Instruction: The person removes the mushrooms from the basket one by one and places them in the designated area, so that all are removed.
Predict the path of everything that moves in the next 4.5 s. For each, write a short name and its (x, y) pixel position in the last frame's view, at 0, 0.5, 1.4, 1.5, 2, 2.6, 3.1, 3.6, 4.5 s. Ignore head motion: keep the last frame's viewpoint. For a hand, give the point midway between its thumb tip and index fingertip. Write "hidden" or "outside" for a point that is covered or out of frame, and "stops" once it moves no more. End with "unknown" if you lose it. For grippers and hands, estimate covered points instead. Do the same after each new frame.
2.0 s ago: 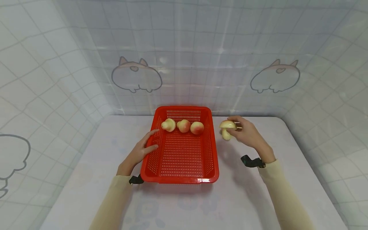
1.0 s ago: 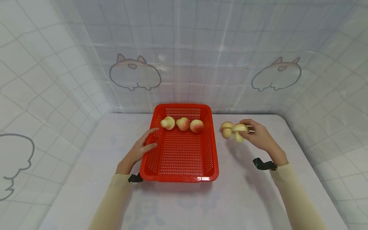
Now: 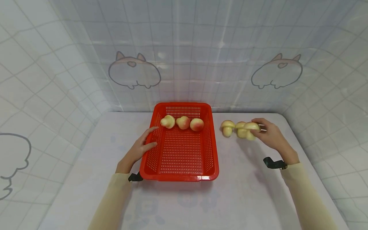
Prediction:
pale yellow toy mushroom: (251, 130) (258, 129) (260, 130) (259, 130) (260, 131) (258, 131) stops
right hand: (248, 126) (254, 125) (256, 127) (256, 127) (256, 128) (255, 127) (255, 127) (255, 126) (257, 125)

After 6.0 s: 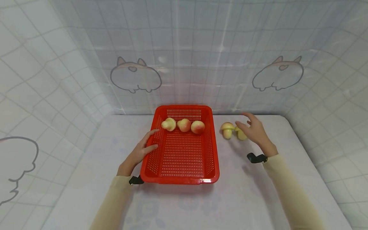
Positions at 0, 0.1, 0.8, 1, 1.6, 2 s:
right hand: (235, 118) (232, 117) (209, 112) (204, 114) (194, 114) unknown

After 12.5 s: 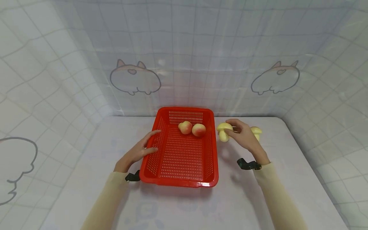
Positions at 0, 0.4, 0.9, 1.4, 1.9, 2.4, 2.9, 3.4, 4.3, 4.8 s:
pale yellow toy mushroom: (224, 131) (227, 133) (228, 136) (229, 137) (229, 139) (231, 138) (232, 139) (232, 141) (229, 144) (229, 145)
right hand: (221, 127) (224, 129) (227, 131) (228, 134) (227, 135) (230, 135) (231, 137) (230, 139) (226, 142) (226, 143)

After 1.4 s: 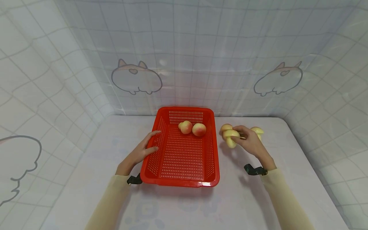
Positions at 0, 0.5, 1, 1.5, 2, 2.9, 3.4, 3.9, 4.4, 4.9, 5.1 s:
pale yellow toy mushroom: (231, 137) (232, 139) (233, 138) (234, 139) (234, 141) (231, 144) stops
right hand: (228, 134) (228, 135) (231, 135) (231, 137) (230, 139) (227, 142) (227, 142) (229, 142) (229, 138) (226, 129) (224, 127)

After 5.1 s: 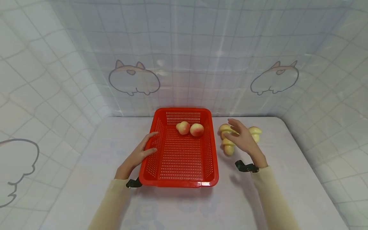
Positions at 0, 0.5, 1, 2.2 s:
right hand: (221, 127) (211, 123) (198, 119) unknown

